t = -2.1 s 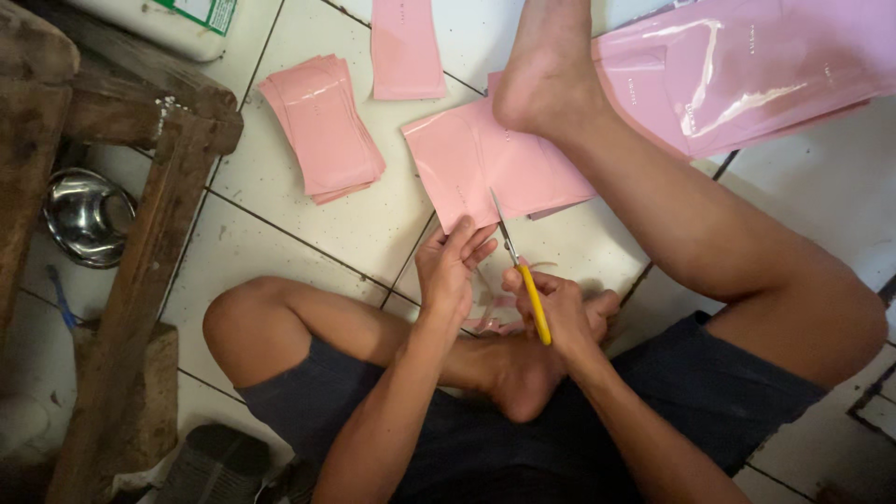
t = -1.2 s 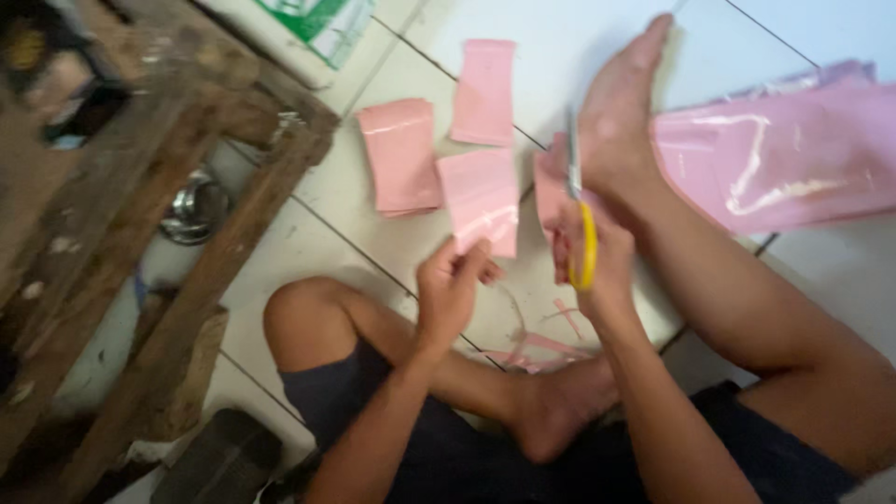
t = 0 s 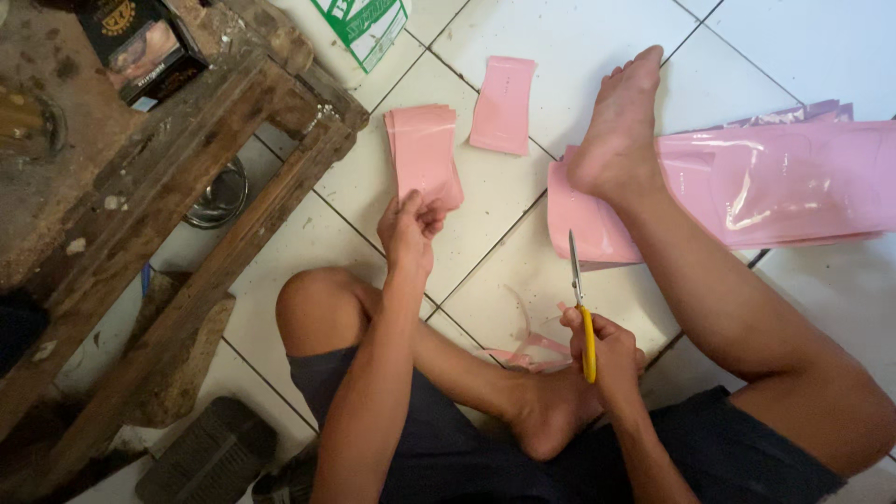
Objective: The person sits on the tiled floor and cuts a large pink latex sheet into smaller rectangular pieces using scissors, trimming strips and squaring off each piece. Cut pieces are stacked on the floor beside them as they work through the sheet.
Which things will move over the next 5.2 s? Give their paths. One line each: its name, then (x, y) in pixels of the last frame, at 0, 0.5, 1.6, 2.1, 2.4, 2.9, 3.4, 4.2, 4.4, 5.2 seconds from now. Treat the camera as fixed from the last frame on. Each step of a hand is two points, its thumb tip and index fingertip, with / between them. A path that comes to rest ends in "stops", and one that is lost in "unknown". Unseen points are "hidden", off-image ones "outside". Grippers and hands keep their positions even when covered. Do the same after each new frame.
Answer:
scissors with yellow and red handles: (582, 309) (582, 308) (587, 380) (561, 322) (564, 327) (562, 300) (575, 212) (589, 316) (582, 318) (589, 353)
large pink latex sheet: (739, 189) (739, 189) (724, 190) (719, 201) (713, 206) (706, 201) (731, 193) (731, 193) (731, 193) (741, 196)
small pink latex piece: hidden hidden hidden hidden hidden hidden (505, 207) (410, 161) (410, 158) (423, 165)
left hand: (416, 191)/(421, 191) (415, 193)/(419, 195) (524, 258)/(529, 260) (523, 262)/(527, 262) (520, 267)/(524, 266) (520, 267)/(523, 270) (501, 254)/(507, 257) (422, 196)/(427, 199) (413, 189)/(422, 191) (561, 246)/(563, 251)
right hand: (569, 312)/(563, 325) (569, 313)/(563, 322) (594, 380)/(562, 399) (551, 321)/(539, 334) (552, 327)/(551, 349) (551, 303)/(550, 327) (563, 209)/(551, 238) (574, 318)/(565, 330) (569, 323)/(563, 332) (573, 357)/(574, 377)

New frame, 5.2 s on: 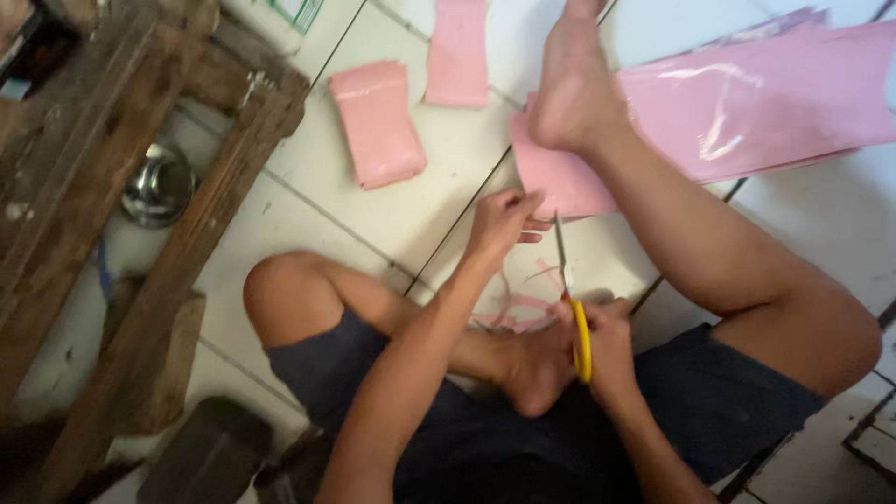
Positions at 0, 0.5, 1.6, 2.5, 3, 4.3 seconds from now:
scissors with yellow and red handles: (573, 302) (563, 329) (532, 280) (526, 230) (544, 182) (587, 277)
large pink latex sheet: (714, 119) (687, 124) (687, 134) (679, 134) (721, 110) (721, 110)
small pink latex piece: hidden hidden hidden hidden (477, 172) (502, 204)
left hand: (534, 196)/(538, 202) (494, 214)/(496, 210) (493, 227)/(498, 220) (493, 226)/(498, 229) (474, 208)/(475, 197) (469, 218)/(473, 213)
right hand: (557, 308)/(560, 328) (569, 329)/(538, 349) (520, 276)/(512, 297) (516, 223)/(501, 254) (530, 181)/(520, 214) (572, 285)/(570, 292)

